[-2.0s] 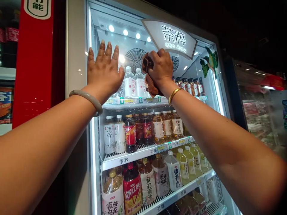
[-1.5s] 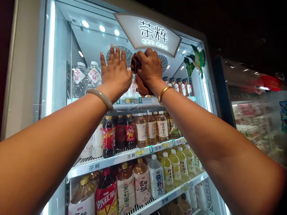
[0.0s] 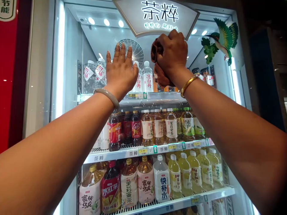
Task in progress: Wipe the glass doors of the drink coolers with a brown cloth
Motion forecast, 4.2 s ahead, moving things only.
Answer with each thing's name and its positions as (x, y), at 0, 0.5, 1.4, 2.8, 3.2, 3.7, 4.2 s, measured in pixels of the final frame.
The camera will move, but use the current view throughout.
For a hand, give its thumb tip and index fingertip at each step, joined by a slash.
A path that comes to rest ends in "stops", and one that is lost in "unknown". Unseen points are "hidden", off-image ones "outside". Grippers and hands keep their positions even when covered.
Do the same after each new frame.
brown cloth: (158, 61) (157, 62) (173, 66) (174, 76) (180, 80) (174, 82) (173, 81)
left hand: (141, 62)/(132, 47) (138, 63)/(132, 48) (168, 70)/(165, 53) (168, 71)/(165, 57) (169, 72)/(166, 56) (172, 71)/(167, 56) (170, 71)/(169, 55)
right hand: (159, 49)/(154, 45) (158, 52)/(154, 47) (174, 54)/(171, 52) (178, 60)/(174, 57) (186, 65)/(182, 59) (177, 63)/(175, 60) (176, 64)/(175, 61)

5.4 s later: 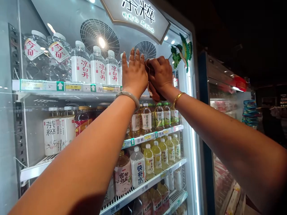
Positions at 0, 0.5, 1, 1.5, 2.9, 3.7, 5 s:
brown cloth: (151, 81) (152, 83) (156, 83) (176, 86) (185, 102) (186, 104) (185, 99)
left hand: (148, 69)/(146, 54) (152, 73)/(148, 53) (147, 73)/(144, 56) (175, 78)/(175, 64) (179, 97)/(182, 82) (180, 103)/(179, 90) (203, 119)/(196, 94)
right hand: (149, 69)/(147, 65) (152, 69)/(152, 66) (156, 71)/(156, 66) (174, 72)/(172, 71) (184, 95)/(184, 93) (186, 98)/(186, 95) (191, 100)/(182, 91)

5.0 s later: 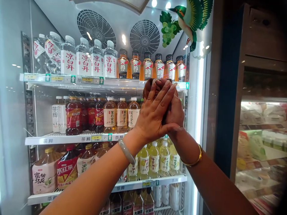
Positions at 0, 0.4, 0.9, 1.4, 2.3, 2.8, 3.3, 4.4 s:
brown cloth: (155, 93) (154, 99) (148, 94) (142, 102) (136, 108) (134, 113) (138, 132) (138, 162)
left hand: (179, 132)/(173, 86) (163, 109)/(163, 97) (157, 95)/(156, 90) (151, 104)/(148, 95) (142, 108)/(141, 97) (139, 113)/(137, 101) (143, 139)/(144, 132) (139, 164)/(142, 158)
right hand: (170, 95)/(159, 80) (169, 87)/(160, 83) (158, 100)/(156, 85) (152, 107)/(147, 91) (149, 113)/(145, 99) (147, 123)/(147, 106) (149, 138)/(148, 123) (147, 156)/(144, 146)

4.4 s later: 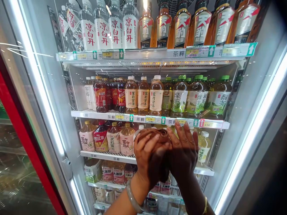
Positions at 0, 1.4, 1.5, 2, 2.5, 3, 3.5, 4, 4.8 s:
brown cloth: (161, 146) (140, 150) (135, 148) (113, 144) (102, 139) (91, 141) (91, 143) (82, 143) (70, 143)
left hand: (161, 148)/(166, 144) (142, 153)/(147, 149) (137, 151)/(141, 147) (118, 148)/(117, 144) (111, 145)/(108, 142) (97, 143)/(90, 140) (98, 148)/(92, 144) (89, 144)/(82, 140) (77, 145)/(71, 140)
right hand: (171, 142)/(169, 131) (152, 148)/(149, 138) (149, 149)/(145, 138) (139, 152)/(134, 140) (118, 146)/(113, 135) (113, 151)/(107, 141) (100, 147)/(95, 136) (100, 151)/(93, 141) (89, 150)/(81, 143)

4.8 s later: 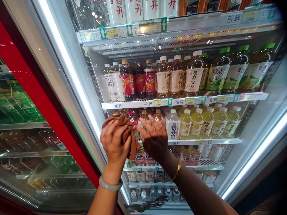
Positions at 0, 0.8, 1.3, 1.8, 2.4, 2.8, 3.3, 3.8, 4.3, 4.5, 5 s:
brown cloth: (124, 130) (129, 142) (126, 138) (118, 127) (107, 99) (112, 101) (124, 97) (133, 94) (172, 95) (182, 94) (201, 91)
left hand: (128, 132)/(127, 127) (130, 143)/(129, 139) (127, 140)/(127, 136) (118, 128)/(118, 122) (116, 105)/(113, 96) (119, 104)/(117, 95) (129, 99)/(127, 88) (138, 95)/(137, 83) (174, 97)/(178, 87) (185, 98)/(193, 87) (201, 96)/(216, 77)
right hand: (144, 134)/(137, 128) (143, 136)/(137, 132) (143, 137)/(137, 132) (142, 134)/(134, 130) (132, 112)/(126, 99) (139, 107)/(131, 92) (154, 102)/(146, 87) (162, 99)/(156, 84) (194, 98)/(192, 82) (202, 97)/(204, 80) (219, 99)/(225, 81)

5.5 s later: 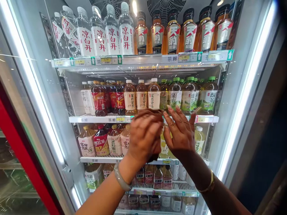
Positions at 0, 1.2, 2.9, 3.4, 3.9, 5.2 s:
brown cloth: (153, 128) (177, 135) (249, 150) (245, 145) (241, 150) (220, 171)
left hand: (155, 132)/(159, 123) (176, 134)/(180, 126) (253, 152)/(253, 133) (269, 176)/(260, 149) (242, 174)/(234, 149) (198, 163)/(196, 146)
right hand: (168, 128)/(166, 112) (193, 132)/(190, 123) (265, 174)/(265, 152) (233, 152)/(238, 146) (235, 153)/(244, 145) (216, 168)/(222, 170)

